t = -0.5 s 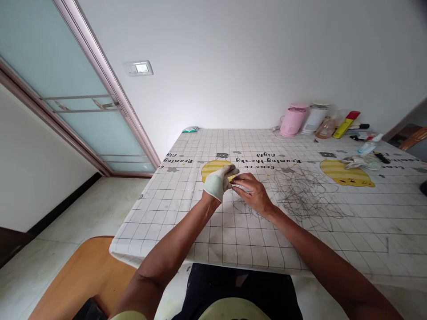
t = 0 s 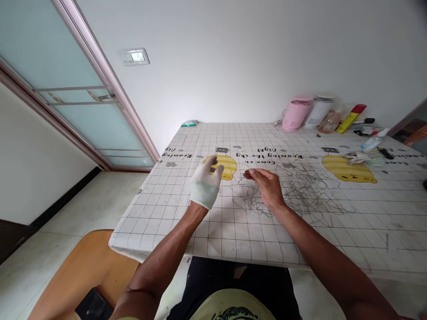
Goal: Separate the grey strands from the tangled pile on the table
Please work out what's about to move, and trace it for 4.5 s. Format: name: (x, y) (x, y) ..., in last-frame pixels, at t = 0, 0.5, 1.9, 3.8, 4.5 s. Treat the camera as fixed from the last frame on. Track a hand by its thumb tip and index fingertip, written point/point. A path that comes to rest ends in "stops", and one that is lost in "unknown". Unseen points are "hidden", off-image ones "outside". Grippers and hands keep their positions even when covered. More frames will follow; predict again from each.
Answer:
thin grey strand: (237, 172) (240, 176) (242, 179) (235, 186) (232, 192)
left hand: (221, 166)/(221, 160) (230, 166)/(233, 173) (230, 173)/(232, 179) (225, 175)/(221, 177) (221, 175)/(222, 178)
right hand: (251, 171)/(247, 171) (249, 172)/(245, 175) (250, 177)/(248, 177) (249, 184)/(241, 190) (239, 198)/(237, 200)

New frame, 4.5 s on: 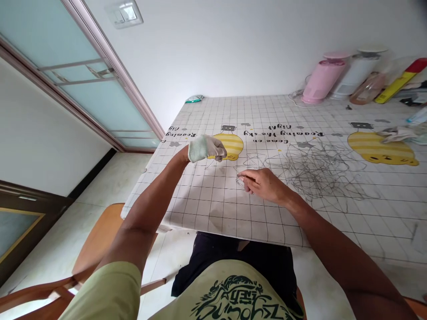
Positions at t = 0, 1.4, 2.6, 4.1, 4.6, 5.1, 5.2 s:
thin grey strand: (235, 172) (236, 161) (212, 124) hidden hidden hidden hidden
left hand: (223, 154)/(225, 157) (207, 136)/(209, 131) (224, 159)/(223, 160) (203, 156)/(205, 156) unknown
right hand: (241, 179)/(239, 181) (236, 161)/(239, 167) (211, 117)/(214, 116) (380, 171)/(382, 182) (276, 155)/(278, 152) (267, 153)/(268, 152) (271, 150)/(272, 150)

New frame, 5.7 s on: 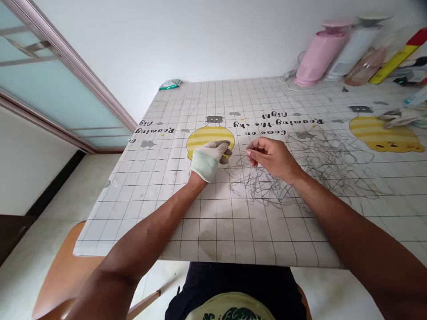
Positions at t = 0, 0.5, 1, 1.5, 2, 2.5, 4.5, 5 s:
thin grey strand: (241, 154) (238, 147) (243, 145) (241, 149) (233, 143) (234, 146) (235, 156) (237, 150)
left hand: (227, 143)/(229, 142) (222, 140)/(224, 140) (222, 146)/(227, 139) (229, 147)/(231, 144) (222, 141)/(224, 148) (219, 143)/(223, 149) (220, 151)/(223, 160) (215, 146)/(220, 150)
right hand: (244, 150)/(247, 153) (252, 143)/(247, 149) (254, 143)/(250, 147) (251, 147)/(247, 153) (253, 140)/(243, 141) (248, 147)/(240, 148) (246, 173)/(248, 165) (253, 160)/(248, 155)

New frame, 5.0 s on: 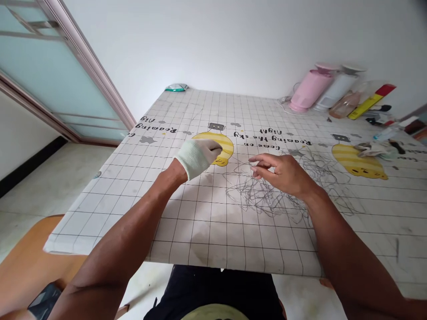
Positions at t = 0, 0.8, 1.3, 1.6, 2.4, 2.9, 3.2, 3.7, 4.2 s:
thin grey strand: (239, 157) (233, 163) (233, 159) (233, 161) (234, 167) (235, 145) (228, 142) (212, 118) hidden
left hand: (219, 150)/(222, 155) (223, 158)/(222, 167) (216, 148)/(220, 153) (215, 149)/(219, 154) (219, 154)/(221, 161) (184, 127)/(192, 135) (227, 182)/(225, 189) (232, 189)/(226, 195) (232, 191)/(225, 196)
right hand: (253, 168)/(248, 163) (246, 175)/(236, 169) (247, 176)/(240, 168) (249, 176)/(238, 173) (240, 176)/(240, 180) (245, 153)/(246, 162) (225, 130)/(228, 135) (212, 115)/(213, 115) unknown

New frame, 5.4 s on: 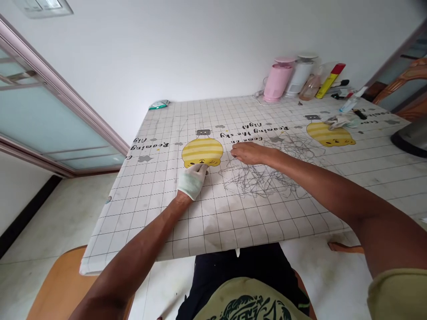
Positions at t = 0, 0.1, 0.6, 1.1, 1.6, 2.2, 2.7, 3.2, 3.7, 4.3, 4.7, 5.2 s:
thin grey strand: hidden hidden (248, 150) (255, 145) (240, 149) (240, 146) (237, 155) (235, 150) (235, 155) (234, 155) (234, 163) (231, 174)
left hand: (205, 165)/(208, 173) (205, 166)/(208, 173) (206, 166)/(210, 167) (223, 156)/(223, 154) (229, 147)/(232, 150) (220, 148)/(223, 148) (222, 146)/(223, 147) (222, 146)/(222, 138) (226, 144)/(229, 155) (221, 146)/(221, 161) (221, 148)/(214, 164) (223, 165)/(214, 174)
right hand: (238, 157)/(238, 161) (240, 155)/(240, 158) (252, 151)/(253, 153) (258, 143)/(259, 145) (246, 151)/(246, 153) (258, 143)/(252, 144) (246, 159)/(240, 160) (249, 152)/(246, 155) (244, 157)/(242, 160) (252, 153)/(244, 158) (253, 160)/(252, 168) (244, 180)/(241, 181)

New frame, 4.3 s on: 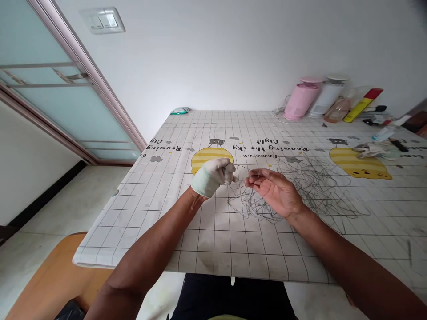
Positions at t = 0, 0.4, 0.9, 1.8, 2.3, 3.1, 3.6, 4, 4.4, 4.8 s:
thin grey strand: (243, 171) (242, 179) (237, 190) (239, 183) (253, 171) (241, 145) (225, 135) hidden hidden hidden
left hand: (230, 159)/(228, 174) (230, 161)/(220, 177) (230, 179)/(219, 186) (229, 169)/(223, 176) (204, 148)/(210, 163) (216, 176)/(219, 177) (220, 171)/(216, 182) (218, 170)/(216, 181) (209, 164)/(212, 172) (207, 163)/(210, 172)
right hand: (263, 171)/(253, 175) (263, 179)/(260, 187) (251, 199)/(246, 199) (251, 192)/(247, 195) (261, 173)/(258, 178) (247, 141)/(245, 147) (225, 136)/(228, 134) unknown

